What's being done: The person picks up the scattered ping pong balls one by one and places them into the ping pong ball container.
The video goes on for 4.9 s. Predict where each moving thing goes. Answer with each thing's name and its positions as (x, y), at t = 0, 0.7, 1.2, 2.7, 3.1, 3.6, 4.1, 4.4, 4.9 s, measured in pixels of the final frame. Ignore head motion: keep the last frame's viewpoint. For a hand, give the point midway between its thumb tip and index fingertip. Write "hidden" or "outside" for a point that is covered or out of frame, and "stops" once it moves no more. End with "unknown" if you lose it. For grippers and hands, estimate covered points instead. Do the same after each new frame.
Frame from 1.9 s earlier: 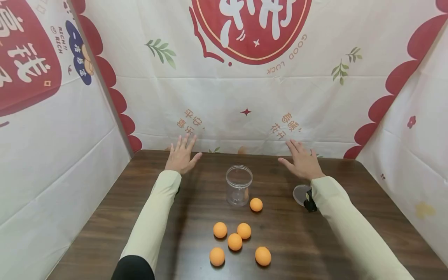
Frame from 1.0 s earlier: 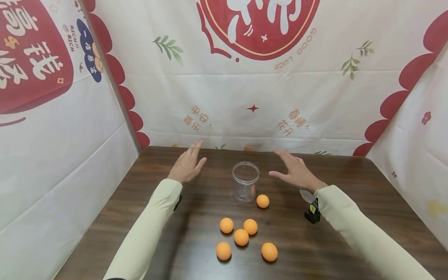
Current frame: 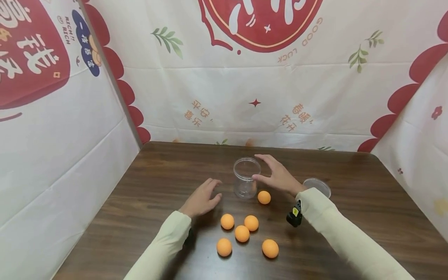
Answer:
orange ping pong ball: (227, 222) (227, 222) (228, 222) (230, 200) (233, 187) (236, 170) (243, 163) (245, 165) (244, 176)
left hand: (229, 189) (238, 209) (241, 219) (242, 204) (244, 190) (247, 174) (252, 166) stops

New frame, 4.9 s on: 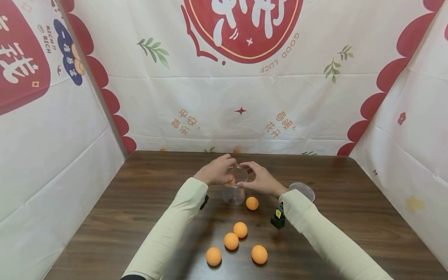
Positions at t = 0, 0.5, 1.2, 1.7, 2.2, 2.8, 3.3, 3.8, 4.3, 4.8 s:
orange ping pong ball: (230, 181) (230, 195) stops
left hand: (242, 174) (241, 174) (235, 173) (234, 175) (235, 180) (237, 189) (240, 197) (245, 209) (248, 221) (253, 229)

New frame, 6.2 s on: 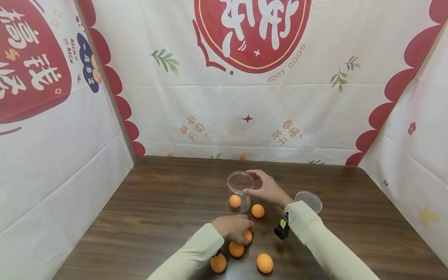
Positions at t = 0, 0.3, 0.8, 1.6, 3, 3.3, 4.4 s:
orange ping pong ball: (246, 236) (245, 234) (242, 228) (234, 214) (234, 198) (233, 193) (238, 179)
left hand: (256, 239) (255, 237) (252, 231) (245, 216) (243, 200) (244, 197) (248, 180)

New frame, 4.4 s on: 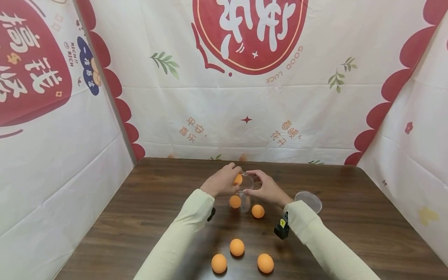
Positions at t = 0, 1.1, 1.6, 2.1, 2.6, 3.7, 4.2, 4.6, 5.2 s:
orange ping pong ball: (237, 180) (239, 181) (241, 194) stops
left hand: (247, 181) (249, 183) (249, 183) (243, 183) (245, 190) (247, 222) (249, 237) (250, 247) (250, 256)

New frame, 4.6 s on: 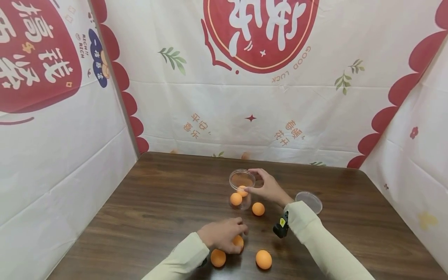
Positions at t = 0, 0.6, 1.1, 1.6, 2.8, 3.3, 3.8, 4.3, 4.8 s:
orange ping pong ball: (237, 243) (238, 245) (237, 244) (234, 230) (235, 205) (236, 193) (236, 184) (239, 180) (241, 179)
left hand: (250, 243) (251, 252) (248, 250) (246, 235) (246, 209) (246, 196) (247, 187) (250, 183) (252, 181)

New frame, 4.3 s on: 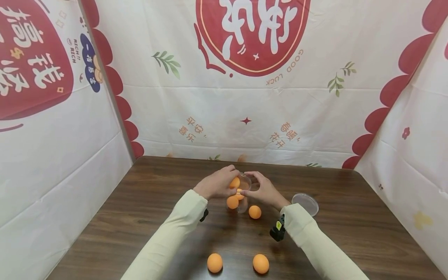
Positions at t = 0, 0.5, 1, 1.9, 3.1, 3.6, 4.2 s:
orange ping pong ball: (234, 183) (237, 182) (238, 182) (239, 190) (242, 198) stops

